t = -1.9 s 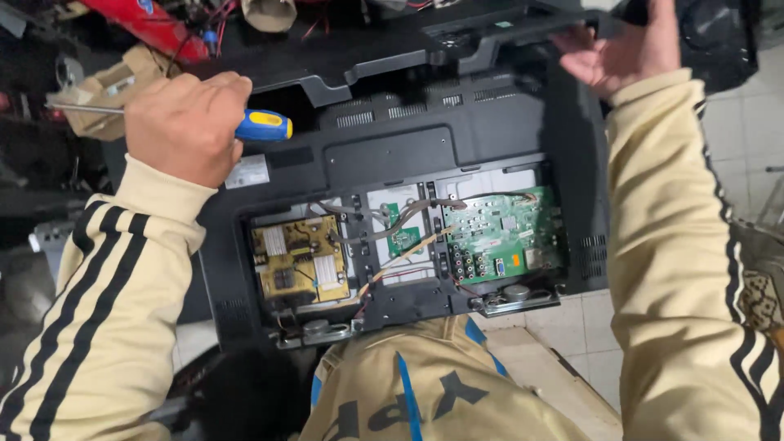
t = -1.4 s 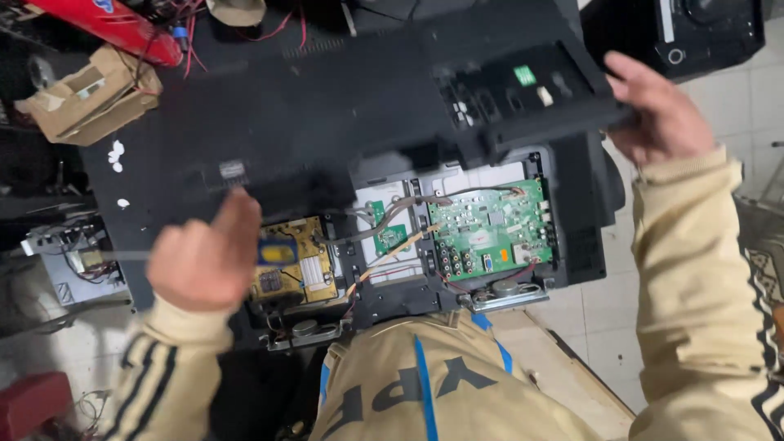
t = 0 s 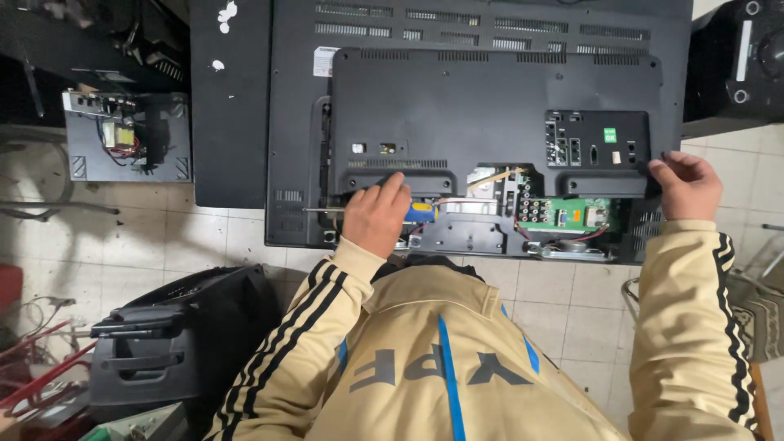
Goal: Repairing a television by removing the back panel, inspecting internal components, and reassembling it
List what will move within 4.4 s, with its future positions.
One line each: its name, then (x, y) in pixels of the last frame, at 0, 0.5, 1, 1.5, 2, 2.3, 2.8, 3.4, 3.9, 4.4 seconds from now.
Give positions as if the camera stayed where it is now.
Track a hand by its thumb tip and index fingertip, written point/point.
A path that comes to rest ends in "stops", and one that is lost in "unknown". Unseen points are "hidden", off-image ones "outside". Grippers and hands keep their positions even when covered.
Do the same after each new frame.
blue and yellow screwdriver: (398, 212) (337, 221) (312, 186) (261, 179) (249, 184) (242, 180) (201, 153) stops
black plastic TV back cover: (496, 123) (514, 108) (504, 118) (506, 88) (507, 82) (516, 55) (507, 69) stops
left hand: (395, 197)/(404, 190) (339, 226)/(332, 202) (339, 192)/(316, 186) (287, 183)/(268, 180) (269, 184)/(255, 184) (263, 180)/(247, 179) (221, 154)/(216, 160) (218, 146)/(202, 145) stops
right hand: (654, 159)/(670, 154) (684, 163)/(702, 146) (502, 163)/(494, 142) (509, 125)/(511, 120) (495, 123)/(494, 90) (498, 101)/(503, 82) (397, 92)/(385, 68) (241, 106)/(235, 84) (263, 95)/(264, 92) (248, 99)/(248, 98)

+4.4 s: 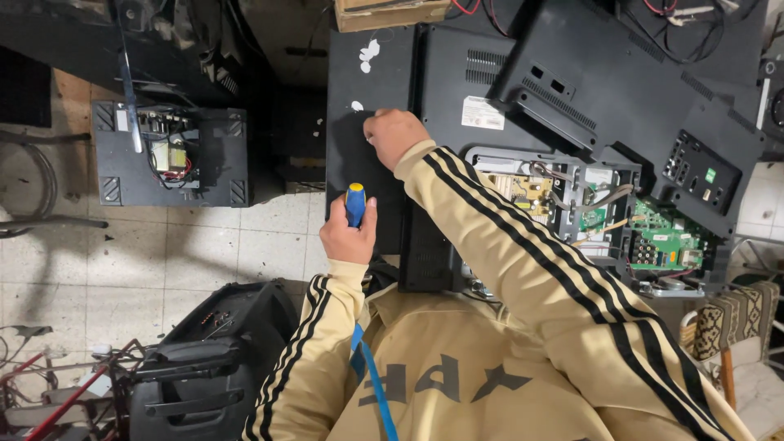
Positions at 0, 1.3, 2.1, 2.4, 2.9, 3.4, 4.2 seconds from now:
blue and yellow screwdriver: (355, 206) (347, 195) (589, 305) (624, 309) (615, 309) (627, 318) (582, 278)
left hand: (372, 201)/(353, 197) (368, 188)/(356, 193) (609, 308)/(550, 263) (632, 314)/(591, 291) (618, 313)/(584, 293) (634, 328)/(610, 307) (593, 276)/(582, 262)
right hand: (373, 140)/(374, 139) (688, 236)/(679, 233) (590, 284)/(579, 276) (584, 307)/(578, 295) (589, 309)/(586, 302) (606, 296)/(577, 274) (634, 275)/(618, 270)

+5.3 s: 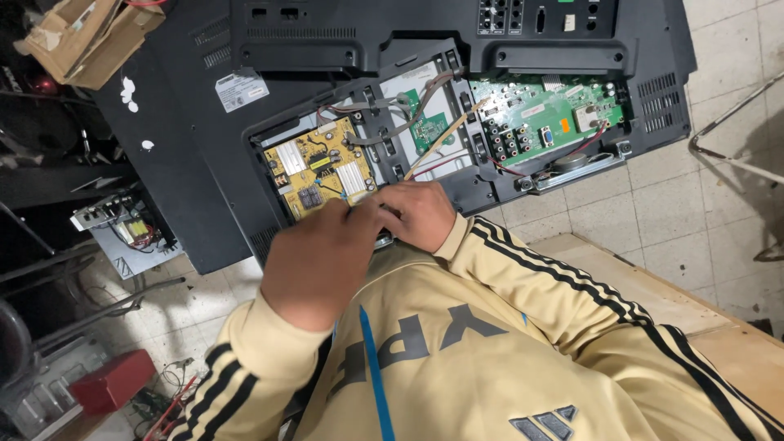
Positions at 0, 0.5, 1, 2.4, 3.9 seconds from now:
blue and yellow screwdriver: hidden hidden (379, 222) hidden (201, 307)
left hand: (377, 227)/(364, 212) (378, 229)/(360, 218) (400, 231)/(362, 247) (379, 224)/(357, 212) (82, 342)/(164, 289)
right hand: (369, 208)/(372, 205) (366, 232)/(358, 197) (372, 229)/(374, 214) (371, 216)/(371, 213) (438, 201)/(416, 187)

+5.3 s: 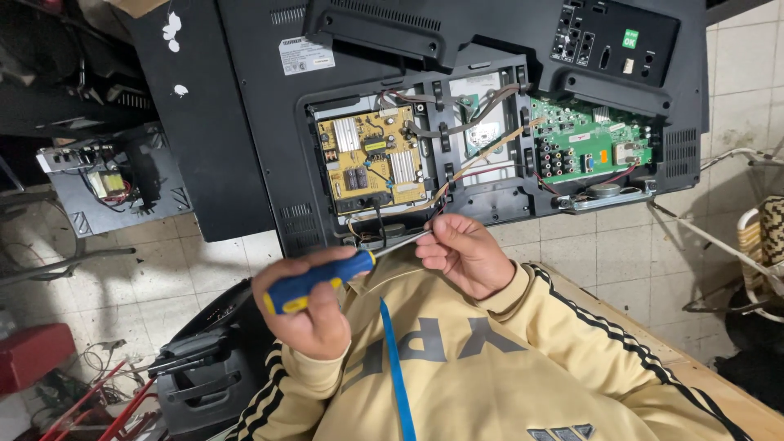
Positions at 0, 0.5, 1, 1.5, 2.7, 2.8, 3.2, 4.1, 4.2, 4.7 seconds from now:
blue and yellow screwdriver: (343, 268) (370, 224) (392, 107) (400, 103) hidden hidden hidden hidden hidden hidden
left hand: (324, 281)/(306, 270) (376, 231)/(346, 225) (425, 101)/(394, 86) (428, 96)/(399, 83) (429, 70)/(398, 77) (395, 94)/(404, 84) (394, 94)/(410, 89) (405, 89)/(403, 100) (410, 92)/(419, 93) (412, 79)/(416, 63)
right hand: (440, 227)/(426, 230) (460, 182)/(419, 195) (486, 190)/(446, 202) (489, 186)/(455, 198) (410, 98)/(406, 74) (411, 95)/(400, 82) (411, 98)/(411, 91) (418, 100)/(412, 93) (422, 103)/(421, 102) (416, 107)/(423, 113)

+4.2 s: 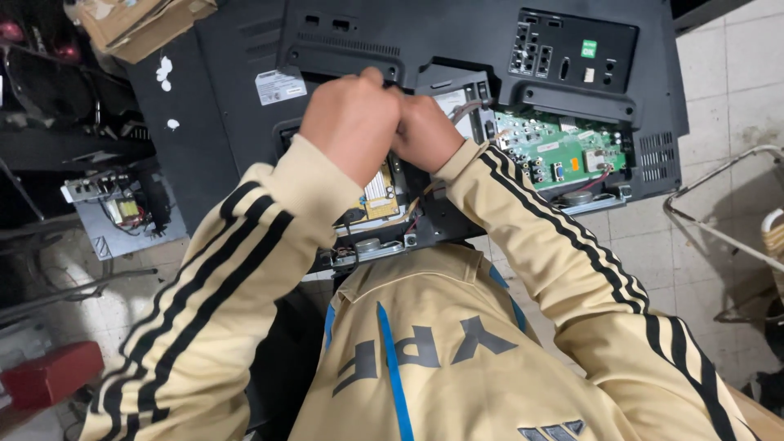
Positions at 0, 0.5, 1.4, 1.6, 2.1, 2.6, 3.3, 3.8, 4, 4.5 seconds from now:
blue and yellow screwdriver: hidden hidden hidden (393, 94) (360, 139) (383, 127) (384, 128) (387, 113) (385, 121) (392, 115)
left hand: (371, 118)/(380, 118) (371, 106)/(374, 92) (369, 123)/(375, 127) (379, 117)/(388, 76) (376, 133)/(377, 129) (403, 133)/(401, 123) (399, 138)/(398, 121) (392, 132)/(398, 124) (393, 133)/(394, 129) (387, 128)/(399, 126)
right hand: (390, 126)/(388, 125) (391, 129)/(397, 134) (386, 128)/(392, 103) (385, 138)/(379, 36) (365, 133)/(365, 129) (365, 134)/(380, 131) (348, 130)/(400, 124) (344, 129)/(401, 116) (382, 109)/(368, 108) (352, 128)/(402, 120)

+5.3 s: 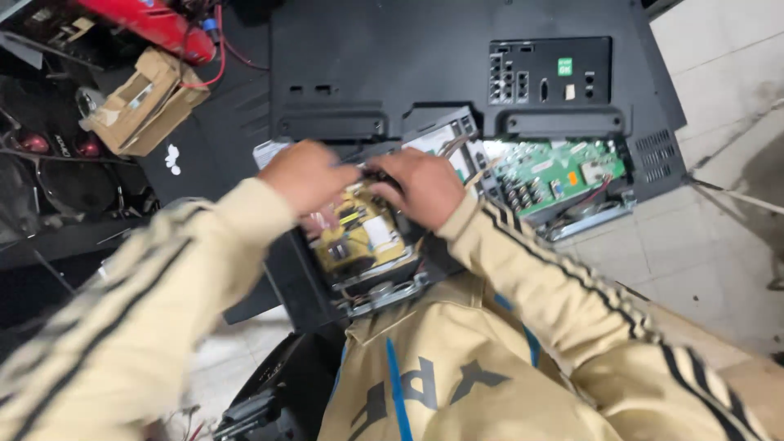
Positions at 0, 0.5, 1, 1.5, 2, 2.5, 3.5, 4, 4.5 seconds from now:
blue and yellow screwdriver: hidden hidden hidden hidden hidden (326, 210) (198, 305) (181, 349) (169, 377)
left hand: (364, 174)/(329, 185) (361, 204)/(352, 211) (344, 212)/(337, 219) (347, 207)/(343, 217) (349, 191)/(333, 201) (356, 185)/(348, 211) (178, 329)/(144, 324) unknown
right hand: (369, 188)/(370, 167) (495, 184)/(494, 177) (543, 172)/(540, 168) (549, 181)/(547, 176) (550, 186)/(544, 180) (552, 193)/(547, 189) (343, 117)/(347, 118) (273, 56)/(267, 48) unknown

